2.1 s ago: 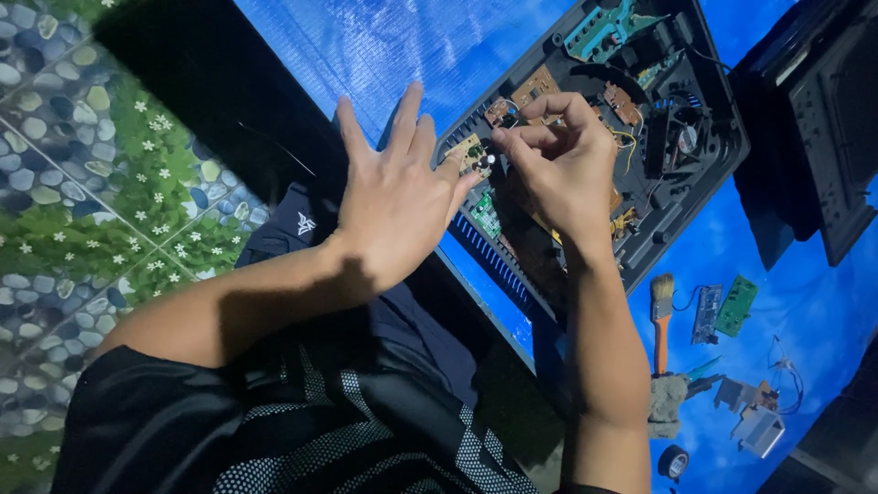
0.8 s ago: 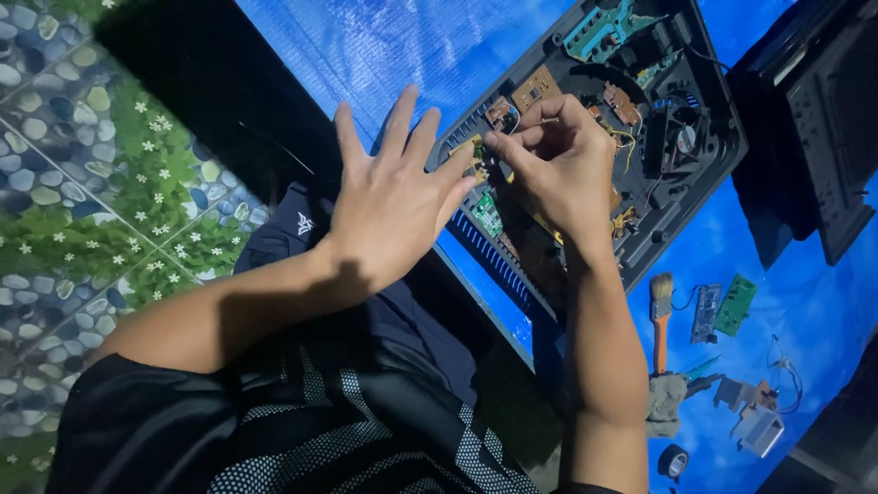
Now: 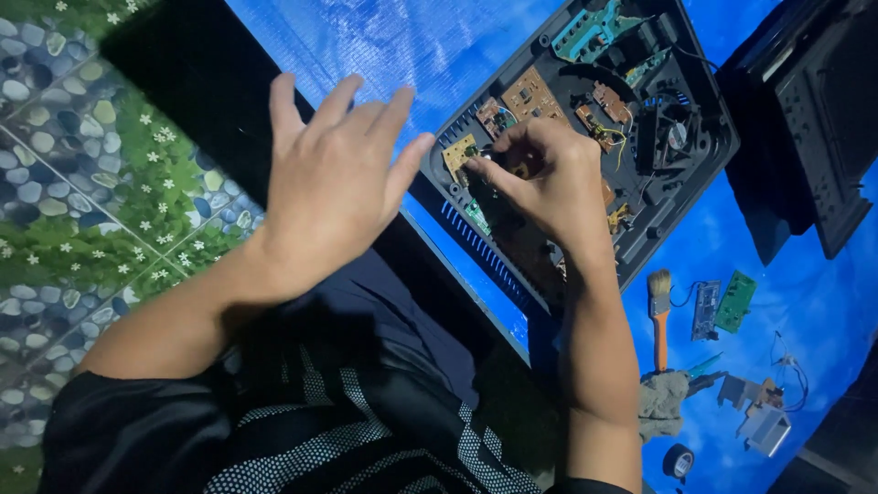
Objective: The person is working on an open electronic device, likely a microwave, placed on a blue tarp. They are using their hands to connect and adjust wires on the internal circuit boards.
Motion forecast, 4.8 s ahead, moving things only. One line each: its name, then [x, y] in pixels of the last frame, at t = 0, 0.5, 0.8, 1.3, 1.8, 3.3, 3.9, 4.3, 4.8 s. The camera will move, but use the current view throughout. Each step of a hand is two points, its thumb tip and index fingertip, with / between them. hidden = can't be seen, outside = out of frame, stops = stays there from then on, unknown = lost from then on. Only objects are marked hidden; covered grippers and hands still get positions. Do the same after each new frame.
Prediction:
left hand: [427, 138]/[406, 91] [407, 125]/[384, 100] [429, 143]/[436, 100] [447, 140]/[475, 106] [448, 143]/[469, 100] [447, 154]/[462, 122] [449, 153]/[480, 102] [449, 160]/[474, 108] [448, 150]/[487, 95]
right hand: [474, 162]/[500, 153] [499, 139]/[524, 129] [527, 113]/[537, 100] [528, 116]/[531, 104] [528, 117]/[533, 111] [527, 117]/[528, 122] [529, 120]/[531, 117] [532, 132]/[536, 126] [531, 133]/[533, 123]

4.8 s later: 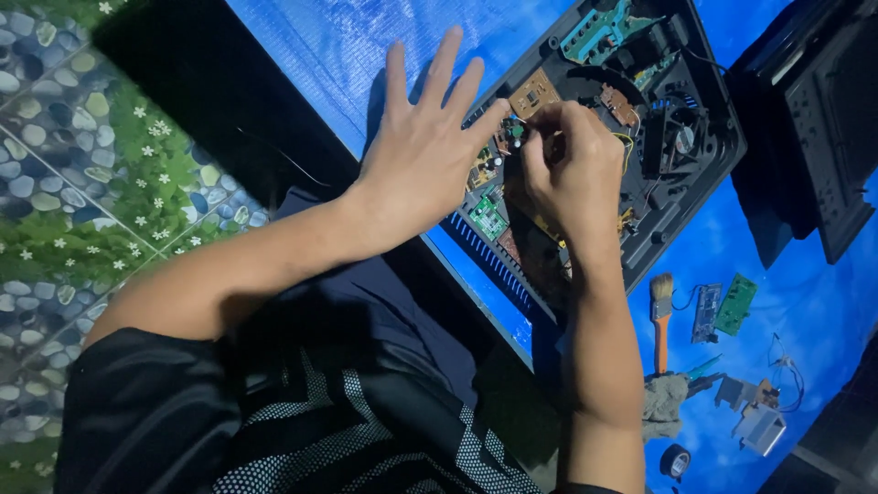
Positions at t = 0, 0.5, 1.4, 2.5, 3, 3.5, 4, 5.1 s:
thin white wire: [519, 118] [521, 121] [522, 132] [505, 134] [505, 137] [511, 136] [512, 135] hidden
left hand: [452, 150]/[493, 96] [454, 150]/[473, 109] [447, 155]/[459, 128] [456, 142]/[484, 96] [450, 144]/[482, 101] [454, 140]/[480, 96] [456, 146]/[485, 96] [455, 147]/[489, 93]
right hand: [536, 134]/[538, 124] [542, 134]/[544, 123] [539, 142]/[541, 133] [522, 144]/[526, 130] [527, 149]/[521, 125] [531, 148]/[534, 130] [533, 146]/[531, 128] [516, 147]/[519, 130]

